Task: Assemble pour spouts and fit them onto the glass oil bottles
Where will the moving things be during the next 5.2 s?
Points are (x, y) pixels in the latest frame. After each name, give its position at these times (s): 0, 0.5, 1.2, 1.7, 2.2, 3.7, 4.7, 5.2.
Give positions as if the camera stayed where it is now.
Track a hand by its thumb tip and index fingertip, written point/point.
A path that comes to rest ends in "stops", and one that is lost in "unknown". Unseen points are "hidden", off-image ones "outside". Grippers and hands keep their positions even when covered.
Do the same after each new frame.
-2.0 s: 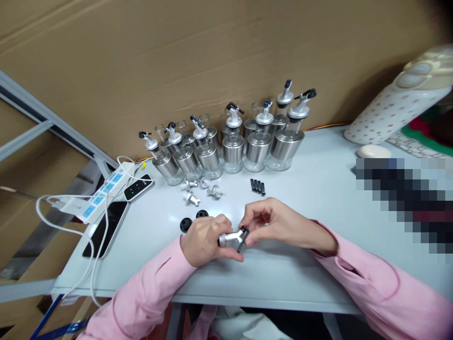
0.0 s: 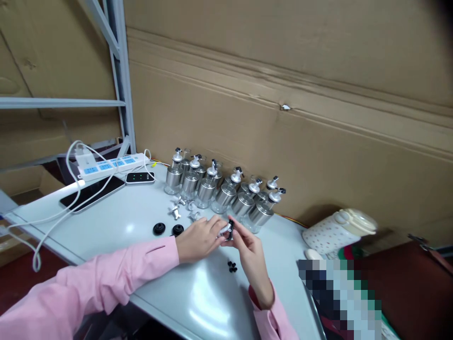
silver pour spout with black flip cap: (226, 230) (222, 232) (220, 234) (219, 236) (218, 232) (216, 234) (234, 239) (235, 240)
left hand: (224, 237)/(227, 226) (226, 245)/(222, 231) (222, 249)/(220, 229) (222, 231)/(218, 231) (222, 234)/(223, 232) (222, 222)/(216, 223) (228, 233)/(223, 235) (227, 236)/(220, 239)
right hand: (231, 228)/(227, 214) (230, 228)/(224, 223) (227, 229)/(223, 229) (226, 232)/(222, 232) (230, 230)/(228, 227) (214, 242)/(220, 223) (223, 239)/(231, 224) (224, 241)/(235, 221)

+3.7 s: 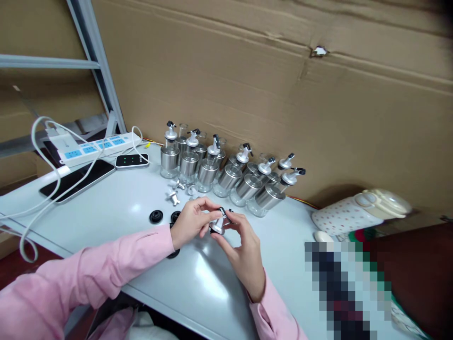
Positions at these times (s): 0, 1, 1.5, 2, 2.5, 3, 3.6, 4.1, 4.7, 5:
silver pour spout with black flip cap: (218, 224) (239, 230) (240, 231) (235, 236) (231, 233) (238, 230) (235, 232) (236, 233) stops
left hand: (225, 212)/(218, 210) (232, 225)/(226, 225) (232, 228)/(223, 229) (228, 230)/(225, 229) (230, 226)/(227, 227) (228, 225)/(230, 220) (230, 229)/(231, 224) (231, 231)/(230, 225) (232, 232)/(231, 228) (230, 234)/(233, 230)
right hand: (216, 232)/(223, 212) (226, 229)/(236, 213) (227, 231)/(240, 209) (222, 236)/(229, 214) (222, 233)/(228, 216) (220, 230)/(240, 208) (224, 230)/(238, 208) (225, 231)/(237, 210) (224, 233)/(234, 214) (225, 235)/(233, 217)

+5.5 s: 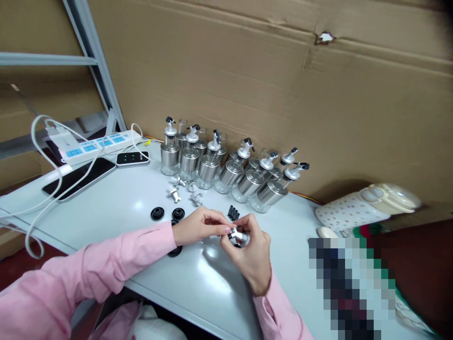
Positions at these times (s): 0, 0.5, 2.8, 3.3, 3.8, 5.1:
silver pour spout with black flip cap: (238, 236) (245, 235) (303, 141) hidden hidden (256, 231)
glass oil bottle with steel sleeve: (253, 166) (253, 166) (253, 166) (254, 163) hidden (219, 249)
left hand: (233, 232)/(236, 232) (226, 210)/(228, 216) (214, 329)/(221, 331) unknown
right hand: (227, 231)/(235, 230) (231, 226)/(250, 240) (287, 144)/(286, 145) (268, 151)/(265, 149) unknown

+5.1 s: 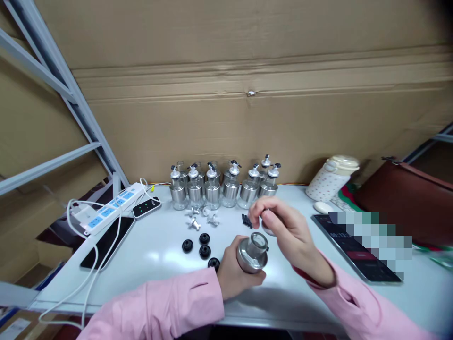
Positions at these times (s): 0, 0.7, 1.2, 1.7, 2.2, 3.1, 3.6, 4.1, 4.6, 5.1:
silver pour spout with black flip cap: (267, 219) (263, 236) (263, 243) (262, 246) (260, 242) (269, 169) (252, 166) (251, 160) stops
glass oil bottle with steel sleeve: (251, 255) (252, 257) (254, 260) (255, 262) (254, 261) (257, 194) (247, 189) (246, 176) stops
silver pour spout body: (214, 221) (214, 221) (214, 221) (214, 221) (214, 221) (214, 221) (214, 221) (214, 221) (220, 222) (244, 227)
left hand: (265, 276)/(255, 251) (266, 279)/(254, 252) (267, 283)/(258, 253) (270, 286)/(260, 255) (269, 285)/(259, 254) (252, 257)/(243, 238) (250, 259)/(247, 242) (243, 276)/(247, 281) (239, 266)/(241, 266) (249, 248)/(239, 228)
right hand: (264, 213)/(257, 222) (267, 222)/(272, 219) (275, 244)/(283, 254) (268, 244)/(280, 251) (257, 246)/(260, 221) (259, 176)/(266, 163) (247, 175)/(250, 162) (221, 212)/(214, 210) (224, 221)/(220, 223) (240, 231)/(246, 229)

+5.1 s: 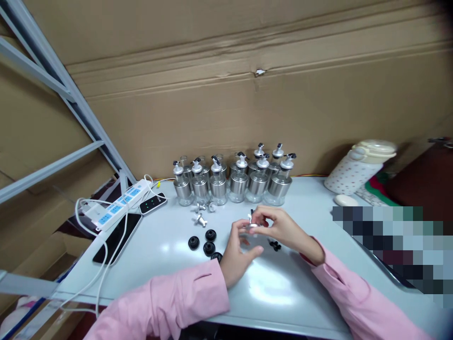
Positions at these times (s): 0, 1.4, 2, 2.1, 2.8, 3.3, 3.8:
silver pour spout body: (252, 225) (244, 231) (250, 232) (249, 232) (252, 233) (251, 232) (257, 218)
small black spout tip: hidden (263, 226) (259, 222) (259, 222) (261, 225) (260, 223) (267, 212)
left hand: (259, 247)/(246, 225) (252, 238)/(245, 226) (255, 239)/(249, 228) (254, 240)/(249, 228) (256, 242)/(252, 230) (258, 241)/(251, 230) (258, 240)/(251, 214)
right hand: (247, 229)/(255, 227) (263, 224)/(265, 229) (258, 223)/(263, 225) (258, 222)/(263, 225) (259, 219)/(263, 225) (263, 225)/(250, 222) (269, 213)/(259, 211)

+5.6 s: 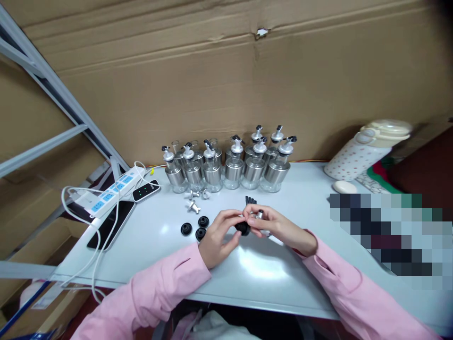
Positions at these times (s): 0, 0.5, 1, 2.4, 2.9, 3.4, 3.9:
silver pour spout body: (253, 217) (253, 209) (248, 213) (242, 220) (236, 214) stops
round black stopper: (242, 227) (242, 222) (243, 221) (239, 226) (235, 219) stops
left hand: (238, 232)/(246, 220) (244, 233)/(237, 227) (239, 230)/(238, 225) (238, 233)/(242, 218) (236, 222)/(236, 212) stops
right hand: (246, 220)/(246, 223) (263, 194)/(258, 207) (254, 202)/(250, 211) (247, 213)/(241, 218) (238, 219)/(237, 216) (237, 220)/(236, 212) (237, 223)/(238, 218)

